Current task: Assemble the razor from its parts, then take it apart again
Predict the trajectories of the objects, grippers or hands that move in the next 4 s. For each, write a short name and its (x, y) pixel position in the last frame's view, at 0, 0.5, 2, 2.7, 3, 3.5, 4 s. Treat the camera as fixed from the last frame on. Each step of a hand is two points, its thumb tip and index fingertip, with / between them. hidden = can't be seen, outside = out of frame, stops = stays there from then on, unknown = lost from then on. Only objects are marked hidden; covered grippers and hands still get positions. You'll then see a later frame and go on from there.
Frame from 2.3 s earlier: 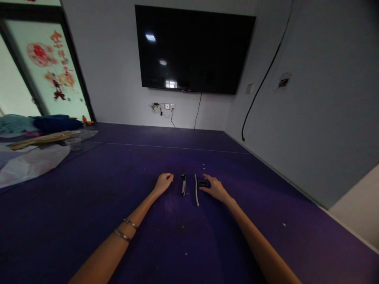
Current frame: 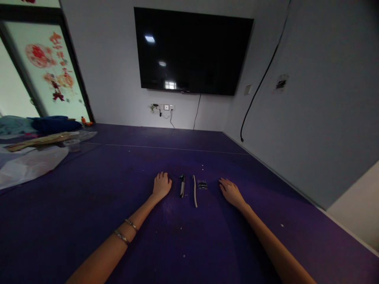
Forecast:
grey and black razor handle: (182, 187) (182, 187) (182, 188) (182, 186) (176, 179) (166, 176) hidden
small dark razor blade cartridge: (182, 177) (182, 177) (183, 177) (183, 175) (177, 169) (173, 172) hidden
left hand: (169, 179)/(168, 175) (170, 180)/(167, 174) (184, 179)/(180, 181) (186, 178)/(183, 183) (178, 170)/(178, 176) (172, 170)/(171, 175) unknown

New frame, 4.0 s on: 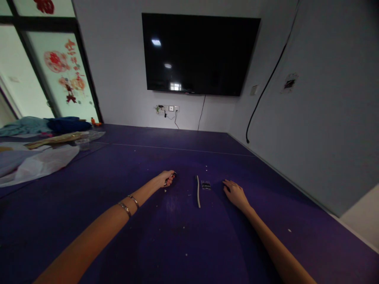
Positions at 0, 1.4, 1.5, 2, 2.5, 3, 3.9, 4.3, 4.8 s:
cream toothbrush: (198, 192) (198, 192) (198, 192) (198, 192) (208, 170) (217, 159) (213, 160) (215, 159) (211, 161)
right hand: (225, 188)/(222, 182) (225, 186)/(222, 183) (221, 184)/(219, 185) (195, 189)/(199, 192) (210, 174)/(208, 177) (224, 164)/(217, 159) (223, 165)/(215, 159) (224, 165)/(217, 159) (221, 166)/(214, 160)

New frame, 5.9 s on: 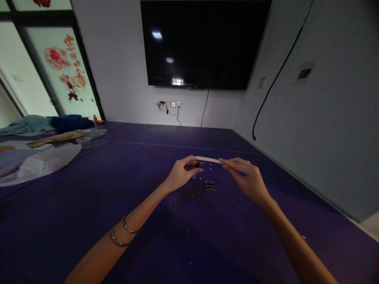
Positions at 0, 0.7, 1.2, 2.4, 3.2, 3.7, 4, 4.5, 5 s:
cream toothbrush: (216, 161) (216, 164) (219, 163) (218, 165) (218, 165) (220, 163) (218, 164) (224, 162) (221, 160)
left hand: (204, 171)/(199, 168) (204, 172)/(199, 170) (204, 172)/(200, 169) (204, 172)/(200, 170) (205, 173)/(201, 171) (205, 174)/(201, 171) (206, 175)/(202, 172) (206, 175)/(203, 172) (197, 164)/(198, 170)

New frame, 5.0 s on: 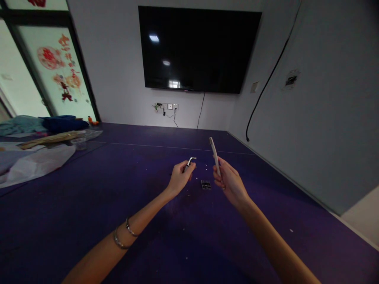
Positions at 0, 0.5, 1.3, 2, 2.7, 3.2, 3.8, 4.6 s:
cream toothbrush: (216, 159) (211, 187) (206, 199) (207, 194) (208, 188) (204, 193) (207, 191) (219, 162)
left hand: (194, 163)/(195, 169) (194, 166)/(196, 173) (195, 168)/(196, 175) (196, 169)/(196, 176) (196, 169)/(197, 176) (197, 170)/(198, 176) (198, 171)/(198, 176) (194, 165)/(198, 170)
right hand: (219, 162)/(215, 158) (211, 184)/(210, 183) (207, 195)/(205, 203) (209, 191)/(207, 198) (207, 187)/(207, 194) (205, 191)/(202, 198) (206, 189)/(204, 195) (219, 164)/(215, 169)

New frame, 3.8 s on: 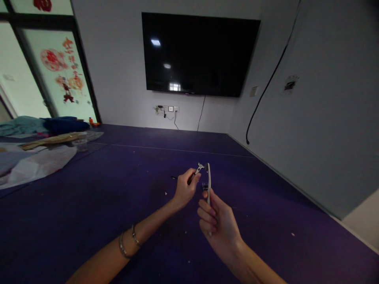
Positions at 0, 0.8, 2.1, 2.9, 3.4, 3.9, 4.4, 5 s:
grey and black razor handle: (194, 175) (194, 170) (201, 183) (202, 186) (196, 182) stops
cream toothbrush: (209, 194) (221, 165) (218, 176) (219, 180) (222, 168) (207, 193) (209, 194) (203, 204)
left hand: (200, 174)/(200, 179) (196, 168)/(200, 173) (202, 176)/(199, 190) (205, 181)/(197, 195) (198, 174)/(196, 188) stops
right hand: (208, 192)/(206, 198) (221, 167)/(217, 172) (219, 174)/(221, 188) (218, 179)/(218, 189) (222, 171)/(215, 175) (208, 195)/(204, 210) (209, 197)/(206, 213) (206, 199)/(202, 216)

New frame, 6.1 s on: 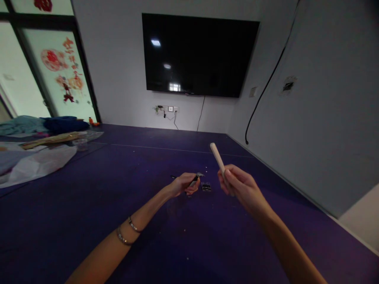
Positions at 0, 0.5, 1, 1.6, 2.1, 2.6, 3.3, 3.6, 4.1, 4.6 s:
grey and black razor handle: (193, 183) (192, 183) (191, 186) (190, 175) (199, 190) stops
cream toothbrush: (221, 166) (213, 187) (219, 185) (216, 184) (215, 177) stops
left hand: (196, 177)/(196, 187) (195, 179)/(195, 189) (195, 179)/(195, 191) (193, 169)/(193, 180) (199, 182)/(202, 189) (199, 184)/(202, 191) stops
right hand: (224, 172)/(220, 178) (218, 186)/(223, 195) (222, 183)/(225, 193) (218, 185)/(220, 193) (218, 177)/(217, 181) (217, 178)/(218, 185) (219, 178)/(217, 182) stops

